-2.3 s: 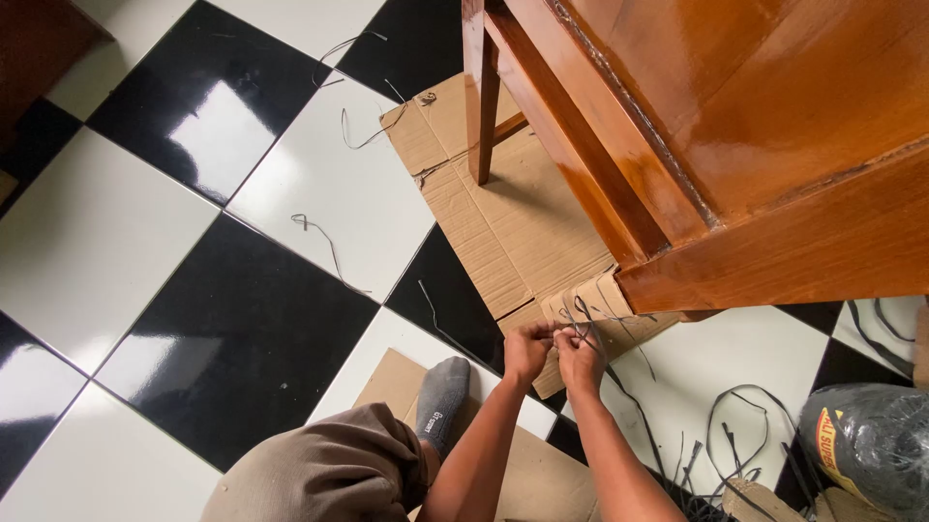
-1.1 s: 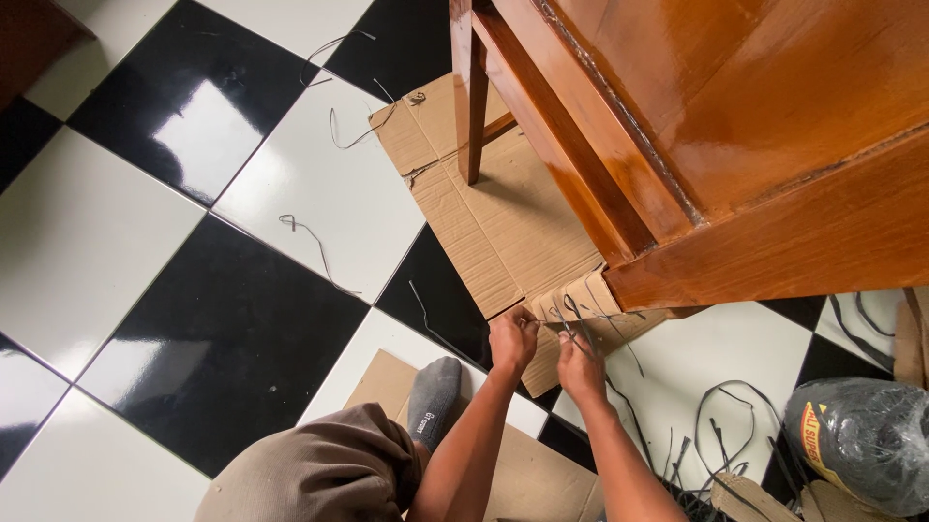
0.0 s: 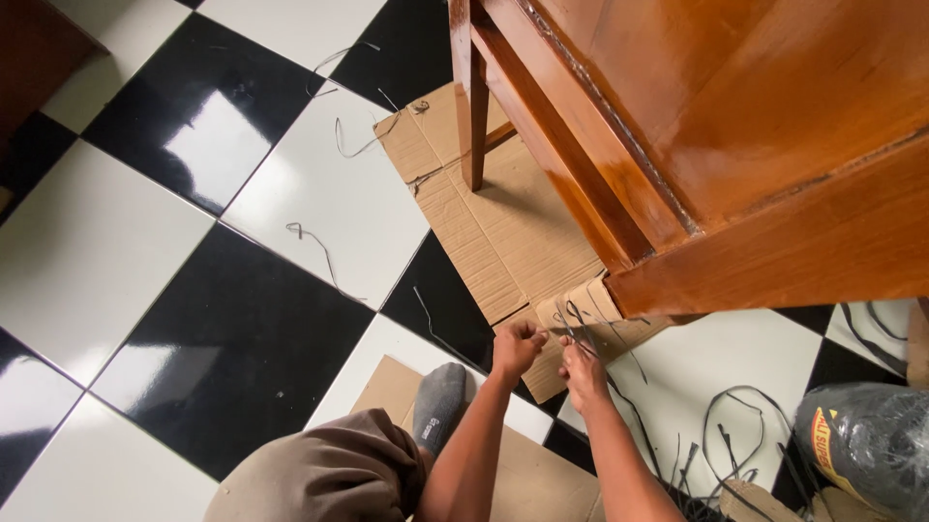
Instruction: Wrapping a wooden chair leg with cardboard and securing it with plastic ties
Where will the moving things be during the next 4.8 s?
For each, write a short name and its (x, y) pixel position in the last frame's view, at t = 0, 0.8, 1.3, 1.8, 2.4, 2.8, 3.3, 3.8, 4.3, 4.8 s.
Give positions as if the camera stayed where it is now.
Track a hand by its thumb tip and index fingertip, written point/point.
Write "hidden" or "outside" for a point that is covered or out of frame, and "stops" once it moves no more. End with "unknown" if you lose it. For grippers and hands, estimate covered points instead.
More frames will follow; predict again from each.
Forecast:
right hand: (562, 355)/(557, 342) (556, 334)/(560, 340) (554, 337)/(558, 342) (556, 343)/(553, 335) (553, 340)/(553, 335) (553, 340)/(556, 338) (551, 338)/(555, 340) (555, 340)/(554, 334) stops

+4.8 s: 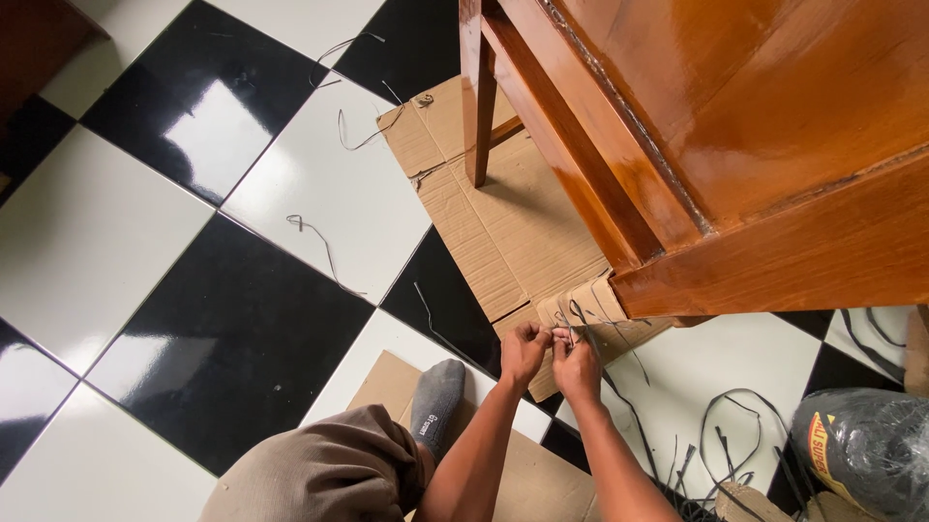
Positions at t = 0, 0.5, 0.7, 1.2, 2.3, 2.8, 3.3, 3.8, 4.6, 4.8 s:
left hand: (548, 336)/(549, 339) (550, 334)/(551, 335) (547, 333)/(548, 335) (543, 321)/(544, 326) (547, 327)/(547, 330) (538, 343)/(535, 342) (525, 354)/(524, 351) (521, 372)/(519, 370) (532, 252)/(531, 255) (536, 158)/(535, 156)
right hand: (557, 343)/(553, 336) (558, 343)/(552, 336) (555, 342)/(554, 336) (558, 339)/(561, 339) (552, 344)/(553, 343) (557, 356)/(561, 357) (579, 382)/(580, 381) (571, 407)/(567, 402) (679, 312)/(683, 303) (767, 303)/(761, 284)

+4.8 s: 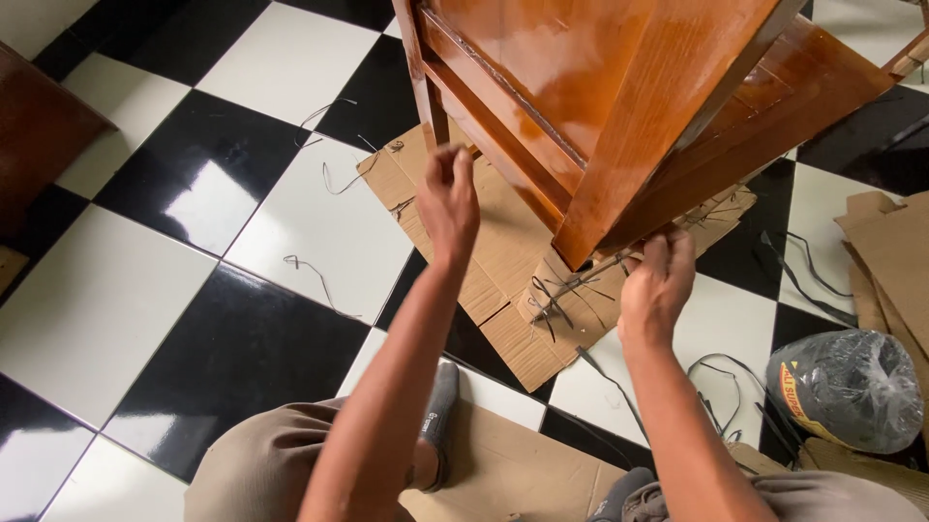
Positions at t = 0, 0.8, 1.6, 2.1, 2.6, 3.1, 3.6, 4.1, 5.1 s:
varnished wooden chair: (598, 109) (600, 114) (600, 113) (609, 101) (611, 84) (613, 71) (604, 75) (634, 82) (648, 92)
large flat cardboard sheet: (514, 249) (514, 249) (507, 258) (516, 253) (519, 250) (521, 252) (522, 256) (526, 254) (481, 261)
left hand: (464, 154)/(467, 155) (461, 143)/(441, 140) (496, 152)/(481, 158) (469, 163)/(460, 151) (433, 67)/(412, 61) (413, 45)/(429, 68) (422, 59)/(436, 89) (471, 158)/(481, 151) (541, 234)/(524, 202)
right hand: (649, 232)/(647, 222) (633, 230)/(692, 210) (656, 224)/(708, 192) (718, 200)/(720, 190) (692, 233)/(702, 208) (674, 250)/(701, 232) (711, 215)/(724, 200) (797, 191)/(773, 199) (740, 203)/(772, 177)

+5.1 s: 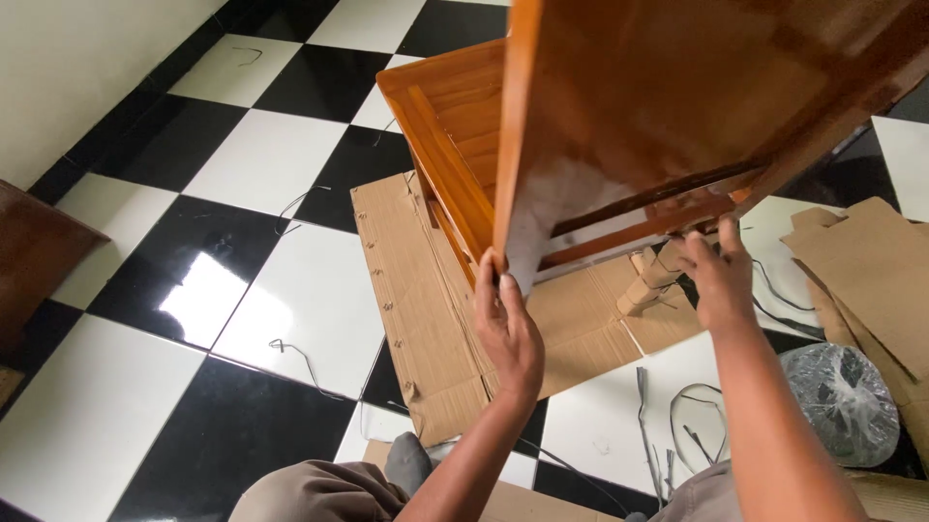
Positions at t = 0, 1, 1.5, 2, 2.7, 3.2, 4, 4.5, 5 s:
varnished wooden chair: (595, 145) (600, 161) (592, 171) (583, 188) stops
large flat cardboard sheet: (472, 304) (480, 321) (478, 334) stops
curled cardboard strip: (888, 496) (888, 496) (888, 496) (888, 496) (888, 496) (888, 496) outside outside outside
left hand: (509, 280)/(492, 252) (580, 327)/(550, 276) (583, 358)/(570, 310) (545, 440)/(540, 451) (588, 498)/(581, 501) (607, 516)/(604, 516) outside outside (630, 505)/(616, 490)
right hand: (692, 232)/(718, 207) (686, 241)/(703, 215) (676, 267)/(674, 247) (691, 359)/(692, 355) (774, 469)/(776, 455) outside outside outside outside

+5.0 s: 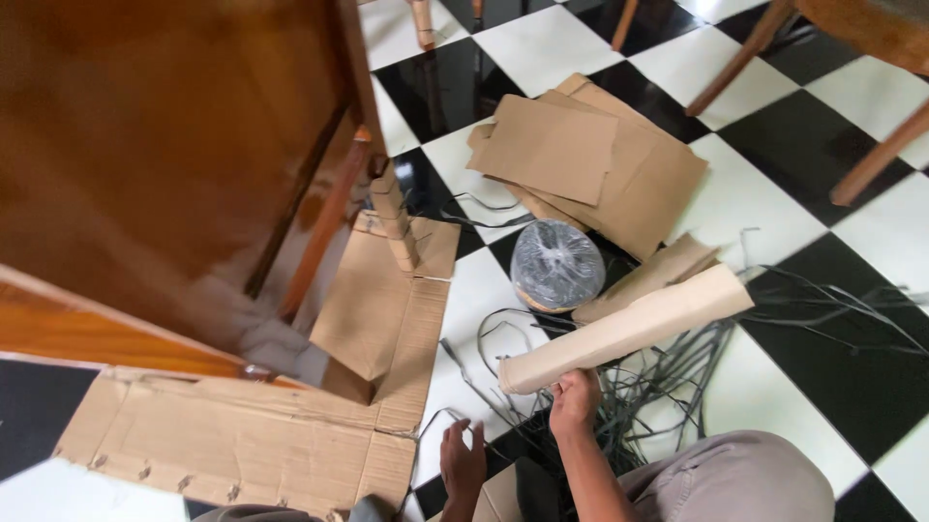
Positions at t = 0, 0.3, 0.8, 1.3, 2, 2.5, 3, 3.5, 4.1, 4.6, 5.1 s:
curled cardboard strip: (627, 329) (543, 319) (368, 396) (289, 391) (300, 374) (305, 382) (293, 395) stops
black plastic tie: hidden hidden hidden hidden hidden hidden hidden hidden hidden (518, 434) (473, 416)
left hand: (480, 428)/(469, 424) (443, 397)/(432, 386) (380, 419)/(342, 391) (326, 393)/(298, 386) (331, 371)/(293, 365) (345, 386)/(287, 381) (361, 423)/(351, 422) (419, 454)/(418, 457) (454, 456)/(458, 450) (467, 450)/(466, 450) (459, 407)/(477, 417)
right hand: (567, 378)/(570, 359) (512, 381)/(505, 371) (399, 421)/(394, 401) (347, 418)/(344, 391) (351, 424)/(350, 381) (356, 419)/(353, 378) (362, 443)/(367, 408) outside/(386, 470) (441, 492)/(442, 463) (510, 453)/(519, 451) (475, 439)/(471, 417)

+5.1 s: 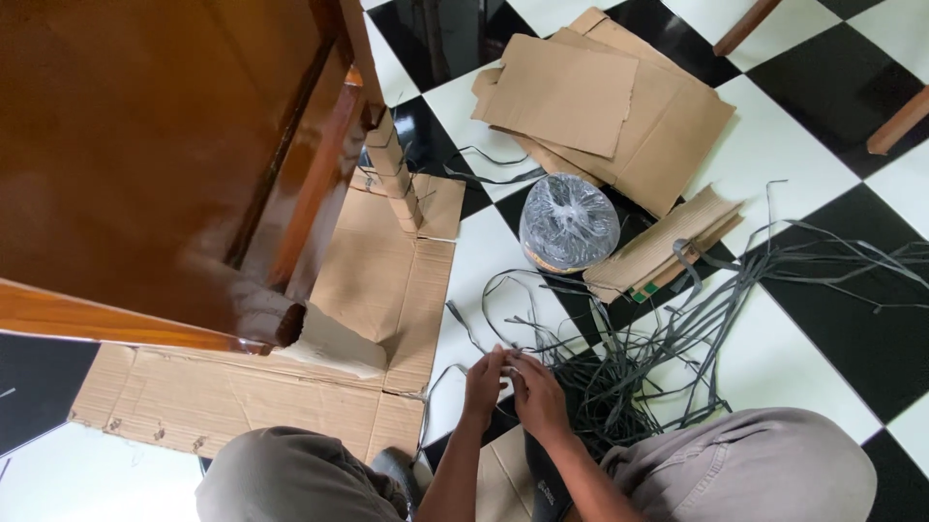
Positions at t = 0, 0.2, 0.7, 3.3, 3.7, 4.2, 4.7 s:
curled cardboard strip: (334, 345) (334, 345) (334, 345) (334, 345) (334, 345) (334, 345) (327, 322)
black plastic tie: (511, 357) (509, 352) (471, 362) hidden hidden hidden hidden
left hand: (497, 349)/(514, 358) (504, 347)/(511, 350) (460, 350)/(457, 340) outside (327, 482)/(336, 485) (242, 375)/(243, 356) (323, 335)/(302, 306)
right hand: (514, 378)/(509, 357) (503, 381)/(500, 370) (484, 375)/(487, 377) (412, 484)/(414, 491) (448, 400)/(434, 418) (352, 320)/(367, 260) (313, 329)/(334, 297)

